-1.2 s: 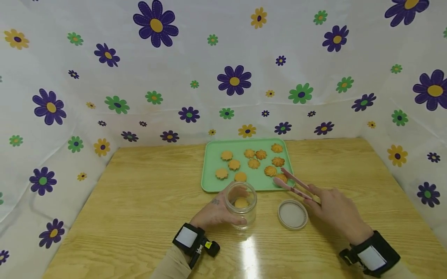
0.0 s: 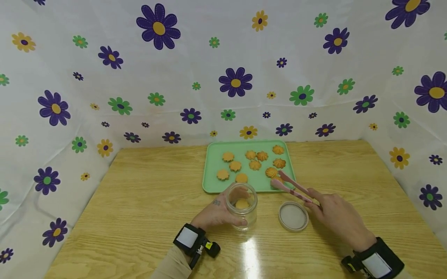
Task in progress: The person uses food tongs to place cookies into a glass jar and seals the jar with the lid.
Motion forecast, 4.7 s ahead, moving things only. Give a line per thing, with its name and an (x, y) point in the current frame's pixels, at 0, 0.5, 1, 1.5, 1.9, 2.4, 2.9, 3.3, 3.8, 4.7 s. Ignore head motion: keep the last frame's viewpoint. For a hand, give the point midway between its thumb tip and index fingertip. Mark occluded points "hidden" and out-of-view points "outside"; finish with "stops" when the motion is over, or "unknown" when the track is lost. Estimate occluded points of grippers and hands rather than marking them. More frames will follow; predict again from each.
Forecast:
pink food tongs: (296, 190) (295, 189) (294, 188) (291, 185) (288, 184) (292, 183) (291, 182) (287, 183) (272, 181) (259, 178)
flower-shaped cookie: (279, 181) (276, 178) (274, 177) (271, 176) (267, 175) (237, 173) stops
right hand: (294, 193) (293, 192) (292, 192) (290, 190) (288, 190) (290, 187) (289, 188) (285, 188) (272, 183) (258, 179)

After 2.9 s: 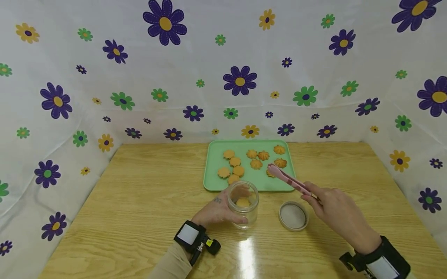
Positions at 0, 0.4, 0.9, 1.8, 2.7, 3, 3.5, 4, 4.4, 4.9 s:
pink food tongs: (293, 182) (289, 183) (274, 181) (260, 177) (258, 175) (261, 175) (266, 177) (260, 180) stops
right hand: (291, 188) (287, 188) (273, 183) (259, 178) (259, 179) (261, 180) (266, 182) (260, 184) stops

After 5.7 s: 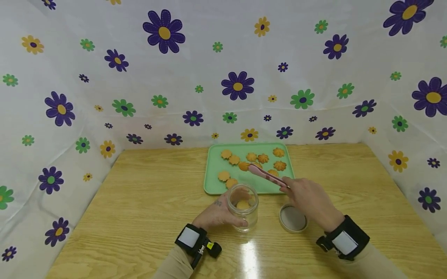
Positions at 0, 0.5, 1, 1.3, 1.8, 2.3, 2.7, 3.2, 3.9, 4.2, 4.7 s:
pink food tongs: (270, 178) (275, 179) (276, 183) (276, 186) (280, 195) (278, 202) (278, 203) (277, 203) (290, 188) (298, 177) (295, 171)
flower-shaped cookie: (244, 166) (247, 166) (245, 168) (244, 172) (245, 180) (241, 188) (241, 191) (242, 198) (244, 207) stops
right hand: (272, 184) (276, 186) (277, 191) (280, 195) (282, 202) (281, 206) (282, 207) (281, 208) (291, 194) (296, 183) (293, 176)

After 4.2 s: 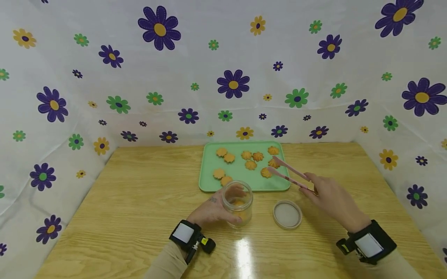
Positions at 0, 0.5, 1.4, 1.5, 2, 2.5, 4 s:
pink food tongs: (292, 174) (289, 169) (286, 168) (286, 169) (286, 169) (287, 170) (279, 172)
flower-shaped cookie: (274, 164) (274, 164) (273, 164) (273, 163) (274, 163) (273, 163) (263, 162)
right hand: (290, 181) (288, 174) (283, 176) (283, 177) (284, 177) (285, 179) (281, 181)

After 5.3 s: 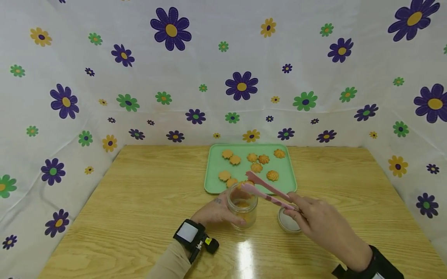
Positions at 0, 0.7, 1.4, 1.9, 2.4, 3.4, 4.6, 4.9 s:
pink food tongs: (270, 193) (267, 199) (267, 200) (266, 201) (266, 201) (287, 181) stops
flower-shaped cookie: (249, 184) (243, 192) (241, 193) (241, 194) (244, 206) stops
right hand: (274, 200) (271, 205) (269, 206) (269, 205) (268, 204) (286, 189) (284, 186) (283, 186)

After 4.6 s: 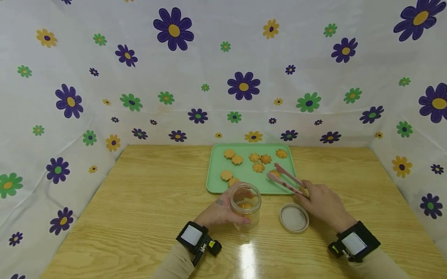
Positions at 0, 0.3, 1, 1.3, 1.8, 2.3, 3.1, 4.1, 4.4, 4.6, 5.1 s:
pink food tongs: (288, 181) (288, 181) (290, 181) (292, 179) (290, 176) (290, 176) (280, 187) (270, 199) stops
flower-shaped cookie: (275, 175) (275, 175) (276, 174) (277, 171) (275, 167) (274, 167) (258, 177) (244, 193) stops
right hand: (286, 186) (285, 186) (288, 188) (291, 185) (292, 181) (292, 183) (284, 193) (273, 203) stops

